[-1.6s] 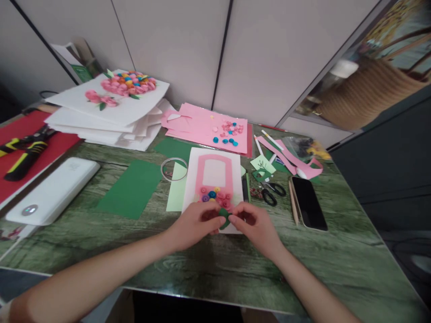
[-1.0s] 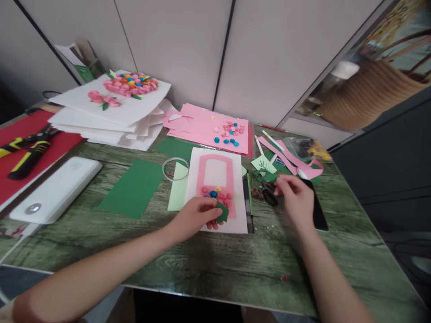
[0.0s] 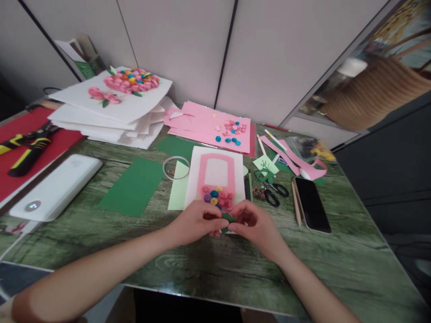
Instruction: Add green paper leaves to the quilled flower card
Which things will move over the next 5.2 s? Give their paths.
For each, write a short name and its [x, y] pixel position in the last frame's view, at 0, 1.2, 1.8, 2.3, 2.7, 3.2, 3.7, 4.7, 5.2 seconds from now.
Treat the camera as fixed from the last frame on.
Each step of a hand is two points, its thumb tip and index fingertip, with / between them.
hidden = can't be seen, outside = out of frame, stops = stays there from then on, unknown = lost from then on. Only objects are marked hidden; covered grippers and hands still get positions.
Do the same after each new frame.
rounded green paper piece: [228, 221] [163, 181] stops
left hand: [230, 223]/[223, 234] [161, 180]/[160, 184] [237, 234]/[234, 226] [230, 225]/[231, 220] [226, 225]/[228, 223] [229, 219]/[224, 216] [227, 219]/[233, 218] [232, 227]/[232, 214] [230, 225]/[231, 215]
right hand: [228, 226]/[233, 220] [265, 196]/[268, 207] [232, 226]/[243, 244] [235, 223]/[234, 229] [238, 226]/[236, 227] [240, 221]/[236, 216] [235, 225]/[235, 225] [238, 226]/[238, 227] [234, 225]/[232, 219]

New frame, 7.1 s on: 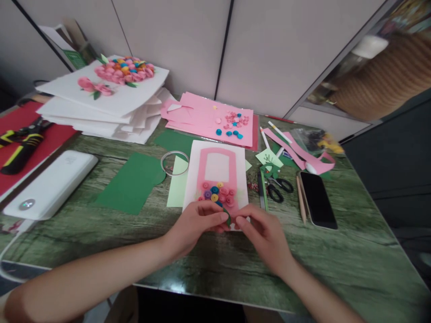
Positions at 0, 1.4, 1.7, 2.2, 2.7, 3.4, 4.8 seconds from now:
small green paper leaf: [228, 218] [230, 222] [229, 223] [229, 225] [233, 218] [235, 230] [233, 231]
left hand: [230, 215]/[228, 219] [231, 219]/[229, 221] [230, 216]/[228, 222] [233, 219]/[227, 226] [237, 229]/[236, 235] [237, 238]/[234, 243] [234, 237]/[232, 243]
right hand: [238, 219]/[234, 224] [231, 227]/[234, 234] [228, 228]/[235, 237] [227, 227]/[233, 236] [235, 221]/[238, 234] [235, 220]/[239, 231] [232, 224]/[239, 233]

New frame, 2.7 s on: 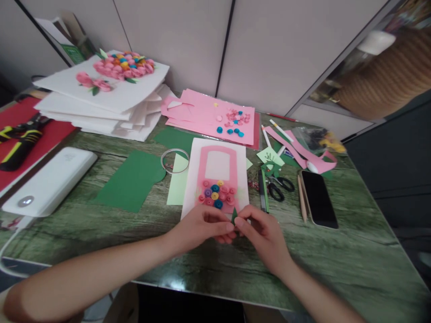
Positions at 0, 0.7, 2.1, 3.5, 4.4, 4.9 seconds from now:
small green paper leaf: [234, 216] [236, 229] [234, 230] [234, 229] [231, 222] [230, 225]
left hand: [238, 227]/[237, 234] [238, 236]/[235, 242] [235, 235]/[232, 241] [232, 229]/[231, 228] [233, 228]/[236, 221] [229, 224]/[234, 216]

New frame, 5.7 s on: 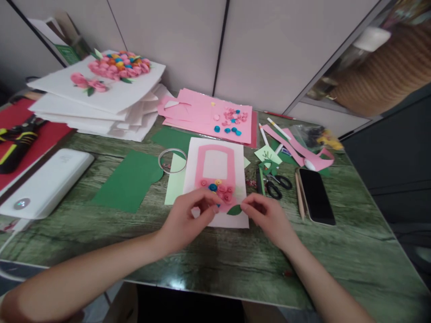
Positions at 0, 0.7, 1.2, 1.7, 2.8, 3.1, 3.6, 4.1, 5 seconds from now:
thin white tape roll: [172, 161] [172, 161] [172, 161] hidden [235, 216] [230, 217] [224, 210] stops
left hand: [217, 209]/[222, 206] [211, 201]/[215, 202] [216, 227]/[222, 222] unknown
right hand: [240, 206]/[242, 214] [242, 203]/[244, 204] [243, 207]/[242, 207] [243, 207]/[241, 208] [249, 204]/[243, 196] [245, 209]/[238, 201] [241, 217]/[235, 213] [238, 222]/[235, 223] [234, 231]/[229, 232]

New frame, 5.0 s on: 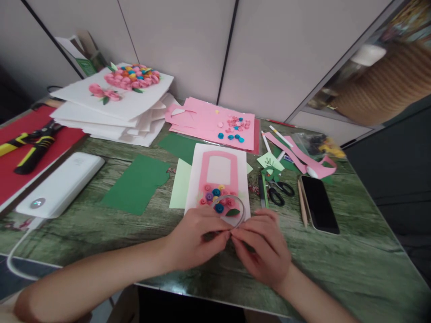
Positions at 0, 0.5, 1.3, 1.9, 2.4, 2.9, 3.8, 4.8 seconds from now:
thin white tape roll: [229, 213] [230, 208] [213, 189] [210, 197] [218, 196] [221, 197] stops
black-handled scissors: [276, 190] [276, 190] [275, 190] [284, 202] [251, 214] [253, 222] [252, 225] [252, 225]
left hand: [229, 231]/[234, 240] [227, 225]/[236, 216] [207, 192]/[208, 187] [213, 194]/[213, 188] [220, 201]/[221, 193] [218, 206]/[224, 187] [221, 207]/[226, 189] [221, 208]/[226, 190]
right hand: [238, 235]/[233, 235] [244, 235]/[233, 230] [282, 197]/[286, 195] [284, 215]/[284, 214] [256, 228]/[253, 213] [249, 233]/[257, 227] [248, 235]/[256, 233] [246, 237]/[255, 233]

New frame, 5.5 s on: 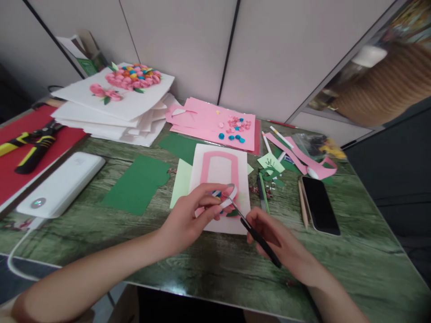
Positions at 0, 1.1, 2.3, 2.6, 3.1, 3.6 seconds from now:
right hand: [247, 242]/[250, 234] [257, 238]/[254, 221] [256, 243]/[254, 234] [257, 244]/[255, 237] stops

